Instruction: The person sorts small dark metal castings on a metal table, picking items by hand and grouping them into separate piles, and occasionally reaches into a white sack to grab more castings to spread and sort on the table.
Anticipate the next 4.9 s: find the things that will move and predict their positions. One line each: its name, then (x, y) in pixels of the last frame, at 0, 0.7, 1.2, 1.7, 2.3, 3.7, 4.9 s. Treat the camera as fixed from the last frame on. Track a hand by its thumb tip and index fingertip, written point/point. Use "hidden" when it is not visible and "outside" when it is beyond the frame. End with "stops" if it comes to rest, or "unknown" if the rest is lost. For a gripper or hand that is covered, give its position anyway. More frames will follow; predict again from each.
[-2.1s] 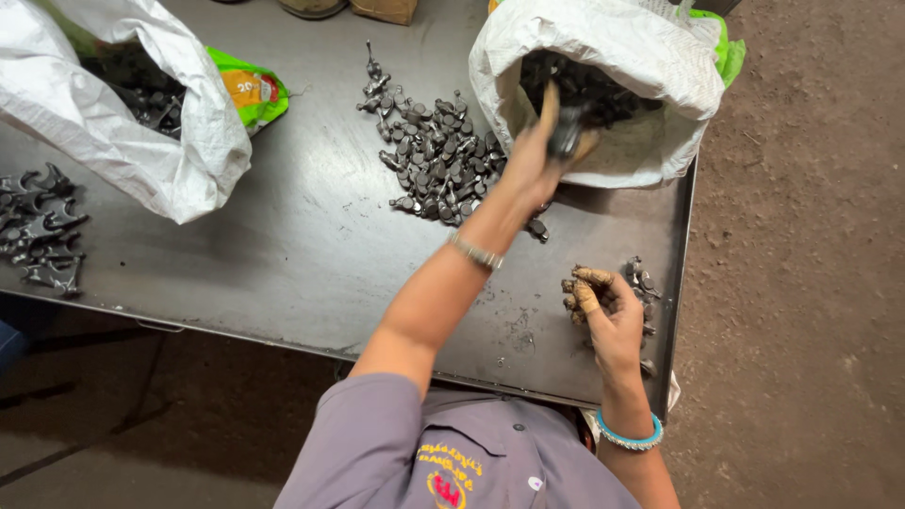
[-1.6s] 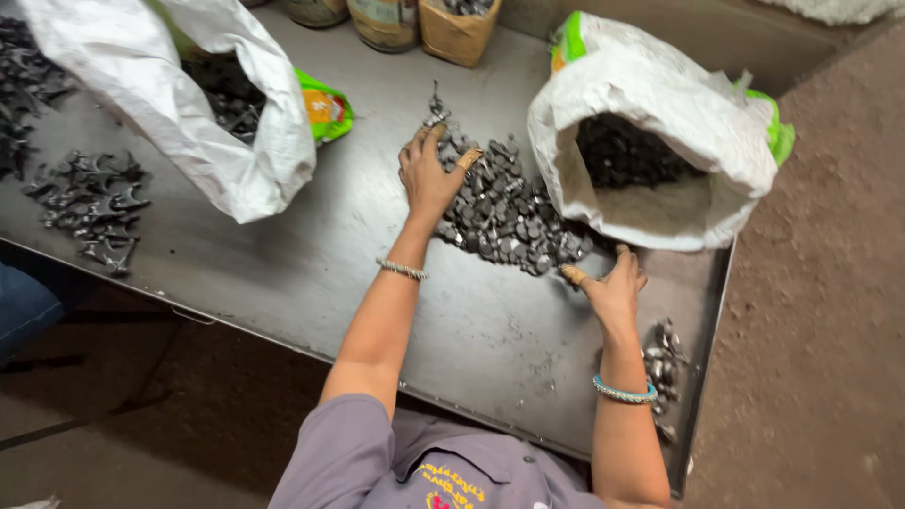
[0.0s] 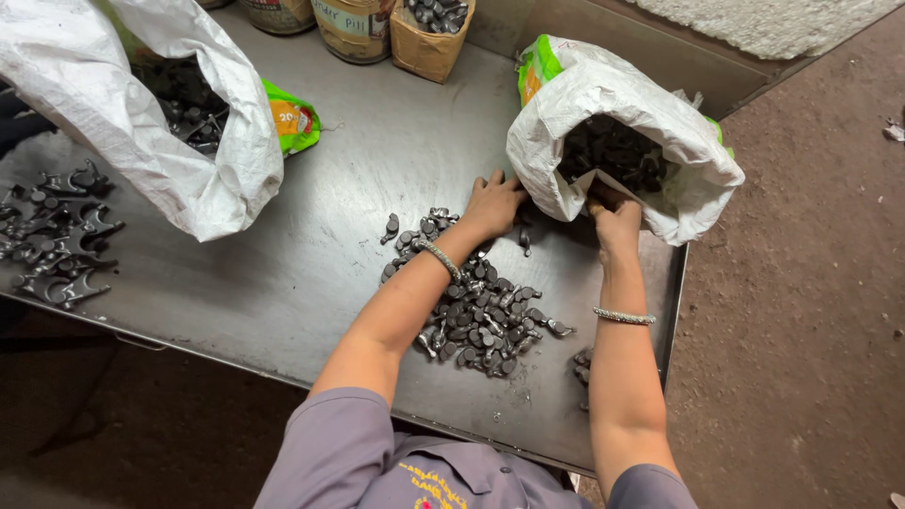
white woven sack of castings: (622, 141) (618, 207) stops
large pile of dark castings: (478, 308) (454, 290) (459, 282) stops
small dark metal casting: hidden (539, 353) (517, 378) (511, 382) hidden hidden hidden
small dark metal casting: hidden hidden hidden hidden hidden (527, 347) (528, 387)
left hand: (523, 218)/(532, 192) (505, 305)/(511, 279) (498, 393)/(494, 364) (496, 389)/(496, 373) (475, 358)/(488, 372) (468, 356)/(486, 375) (477, 358)/(494, 376)
right hand: (583, 191)/(584, 167) (532, 365)/(540, 339) (533, 386)/(549, 356) (532, 389)/(544, 359) (528, 379)/(532, 349) (540, 358)/(533, 332) (544, 382)/(547, 371)

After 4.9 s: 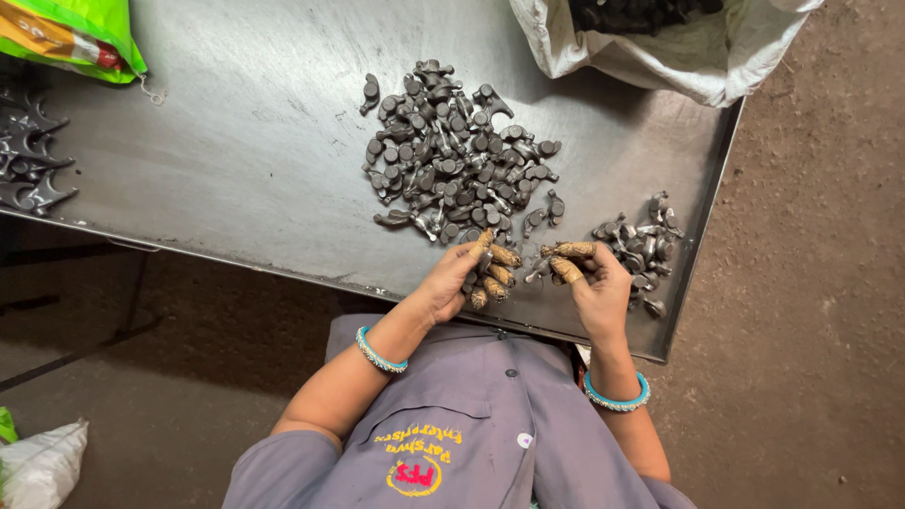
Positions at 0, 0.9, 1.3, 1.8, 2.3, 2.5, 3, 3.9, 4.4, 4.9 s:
handful of dark castings: (477, 276) (409, 233) (419, 221) (432, 208) (467, 269) (452, 261) (461, 249) (435, 254) (475, 270) (457, 265)
small dark metal casting: (543, 267) (588, 228) hidden hidden hidden hidden hidden hidden hidden hidden
small dark metal casting: hidden (551, 207) (560, 208) (550, 240) hidden hidden hidden hidden hidden hidden
small dark metal casting: hidden hidden hidden hidden hidden hidden hidden (510, 263) (557, 244) hidden
left hand: (487, 241)/(506, 257) (432, 239)/(407, 227) (440, 222)/(419, 211) (463, 212)/(438, 205) (488, 242)/(497, 251) (485, 275)/(483, 267) (493, 258)/(497, 243) (431, 214)/(453, 229) (479, 236)/(505, 244) (455, 230)/(482, 231)
right hand: (559, 261)/(564, 249) (567, 229)/(592, 204) (559, 220)/(574, 198) (567, 244)/(555, 233) (542, 235)/(543, 210) (543, 263)/(554, 235) (560, 258)/(565, 242) (510, 282)/(521, 265) (571, 249)/(558, 238) (518, 259)/(514, 238)

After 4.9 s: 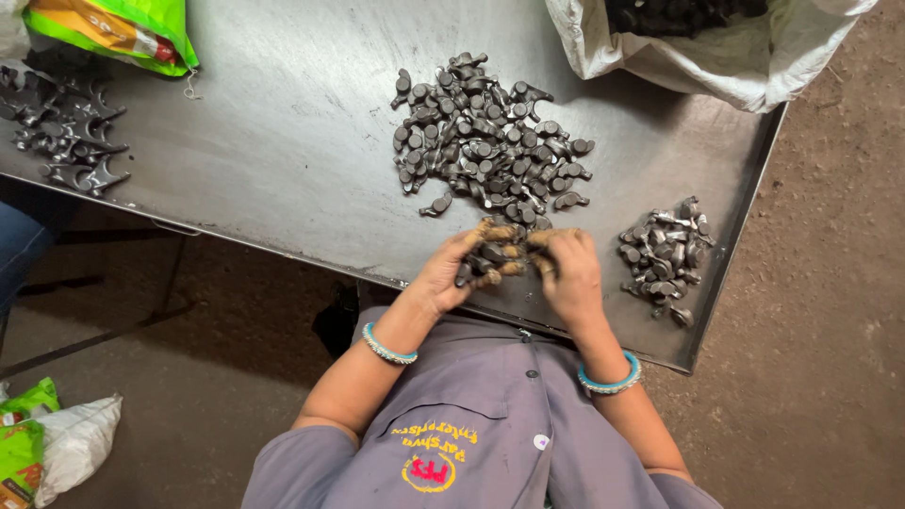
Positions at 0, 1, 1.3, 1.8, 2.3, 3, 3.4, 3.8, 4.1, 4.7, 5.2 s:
handful of dark castings: (479, 263) (490, 279) (484, 269) (464, 267) (506, 287) (499, 277) (486, 272) (480, 268) (541, 190) hidden hidden
small dark metal casting: (526, 240) (564, 258) hidden hidden hidden hidden hidden hidden hidden hidden hidden
small dark metal casting: hidden hidden (533, 217) (548, 234) (548, 257) hidden hidden hidden hidden hidden hidden
small dark metal casting: hidden hidden hidden hidden hidden (545, 225) (559, 228) (568, 241) (605, 193) hidden hidden
small dark metal casting: hidden hidden hidden hidden hidden hidden hidden hidden hidden (558, 208) (566, 247)
left hand: (480, 229)/(506, 231) (500, 249)/(518, 249) (484, 236)/(511, 239) (473, 234)/(493, 240) (521, 258)/(535, 265) (498, 241)/(521, 256) (484, 237)/(505, 250) (476, 232)/(496, 242) (545, 129)/(569, 154) (487, 185)/(473, 140) (486, 238)/(462, 195)
right hand: (541, 260)/(539, 239) (576, 257)/(563, 246) (531, 228)/(535, 206) (560, 232)/(564, 217) (568, 257)/(564, 240) (553, 240)/(553, 211) (561, 237)/(568, 209) (581, 252)/(577, 231) (621, 190)/(614, 176) (554, 221)/(559, 195) (572, 246)/(575, 233)

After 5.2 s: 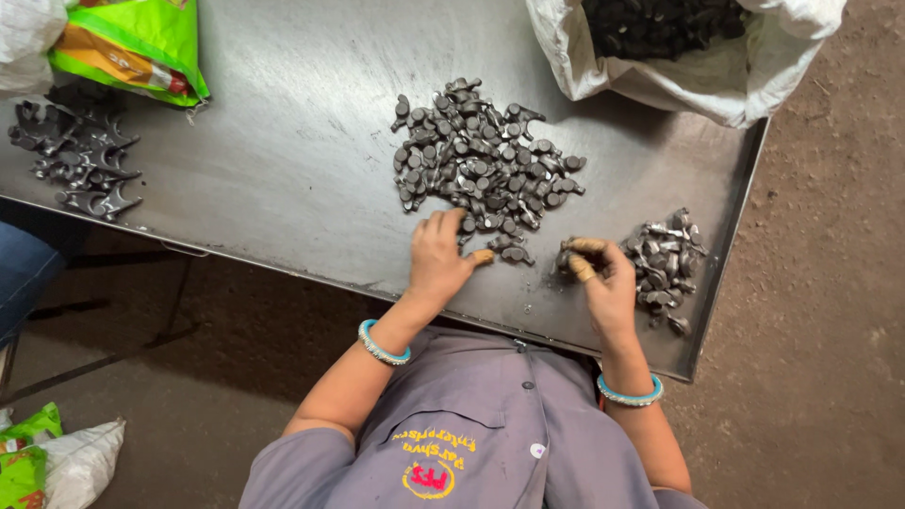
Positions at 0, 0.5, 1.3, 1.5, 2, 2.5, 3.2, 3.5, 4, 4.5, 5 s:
small dark metal casting: (564, 260) (564, 263) (544, 269) (543, 271) (548, 273) (590, 284) (630, 265) hidden hidden hidden hidden
small dark metal casting: hidden hidden hidden hidden hidden hidden hidden (539, 244) (577, 267) (576, 265) hidden
left hand: (485, 253)/(461, 212) (506, 234)/(501, 207) (517, 261)/(522, 259) (516, 258)/(527, 260) (520, 265)/(524, 264) (519, 269)/(525, 260) (495, 260)/(490, 217) (502, 279)/(512, 219) (513, 279)/(515, 225) (526, 266)/(522, 238) (479, 234)/(494, 249)
right hand: (570, 259)/(572, 246) (585, 263)/(580, 247) (567, 262)/(556, 264) (569, 266)/(558, 266) (575, 265)/(563, 267) (572, 278)/(576, 275) (610, 259)/(625, 251) (533, 263)/(540, 235) (586, 267)/(586, 257) (584, 269)/(569, 258) (551, 249)/(553, 221)

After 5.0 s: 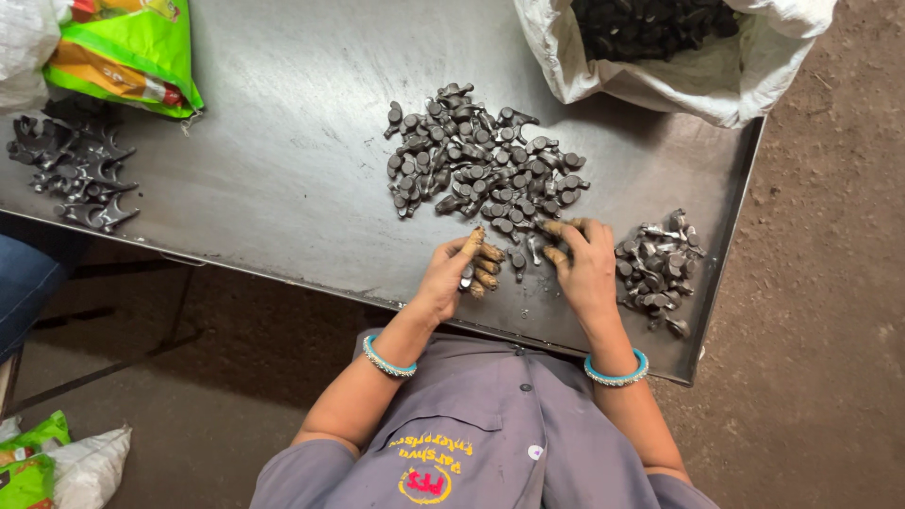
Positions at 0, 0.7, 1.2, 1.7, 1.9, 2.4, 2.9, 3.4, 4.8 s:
handful of dark castings: (468, 276) (485, 284) (466, 247) (485, 255) (500, 265) (494, 269) (467, 256) (476, 264) (488, 268)
small dark metal casting: (549, 238) (563, 263) hidden hidden hidden hidden hidden hidden hidden
small dark metal casting: hidden hidden (541, 251) (566, 267) (570, 267) (561, 268) (666, 248) hidden hidden
left hand: (476, 238)/(492, 253) (501, 251)/(516, 260) (495, 241)/(492, 220) (515, 256)/(500, 221) (524, 268)/(506, 247) (519, 267)/(521, 250) (497, 251)/(492, 223) (503, 258)/(505, 239) (499, 243)/(512, 241)
right hand: (549, 252)/(550, 224) (578, 263)/(564, 254) (550, 263)/(538, 232) (576, 271)/(577, 255) (582, 274)/(572, 259) (576, 278)/(570, 258) (644, 244)/(658, 233) (556, 248)/(562, 235) (538, 240)/(536, 208)

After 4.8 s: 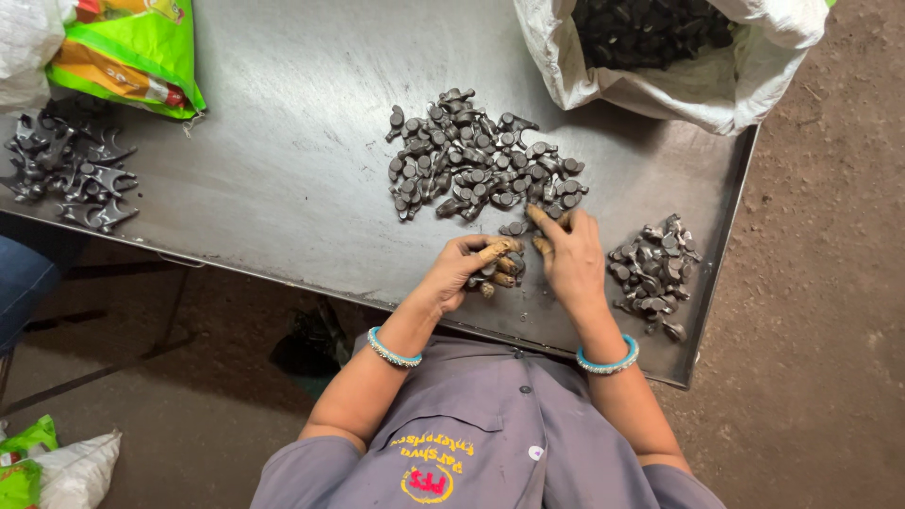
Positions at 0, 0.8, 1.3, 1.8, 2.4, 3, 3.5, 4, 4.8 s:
handful of dark castings: (486, 271) (492, 291) (509, 297) (487, 278) (486, 277) (464, 261) (482, 270) (496, 279) (485, 279)
small dark metal casting: (533, 225) (553, 259) (550, 274) hidden hidden hidden hidden hidden hidden
small dark metal casting: hidden (523, 232) (523, 232) (522, 232) (548, 252) hidden hidden hidden hidden
small dark metal casting: hidden hidden hidden hidden hidden (514, 246) (543, 251) (543, 263) hidden
left hand: (498, 247)/(511, 245) (506, 267)/(519, 267) (527, 268)/(538, 281) (491, 241)/(509, 260) (492, 248)/(507, 252) (451, 228)/(476, 233) (472, 239)/(494, 243) (491, 249)/(510, 253) (477, 249)/(498, 252)
right hand: (537, 244)/(535, 213) (567, 265)/(568, 247) (568, 272)/(559, 257) (539, 253)/(530, 229) (572, 254)/(560, 241) (507, 256)/(509, 228) (555, 255)/(560, 232) (560, 260)/(551, 242) (521, 256)/(520, 252)

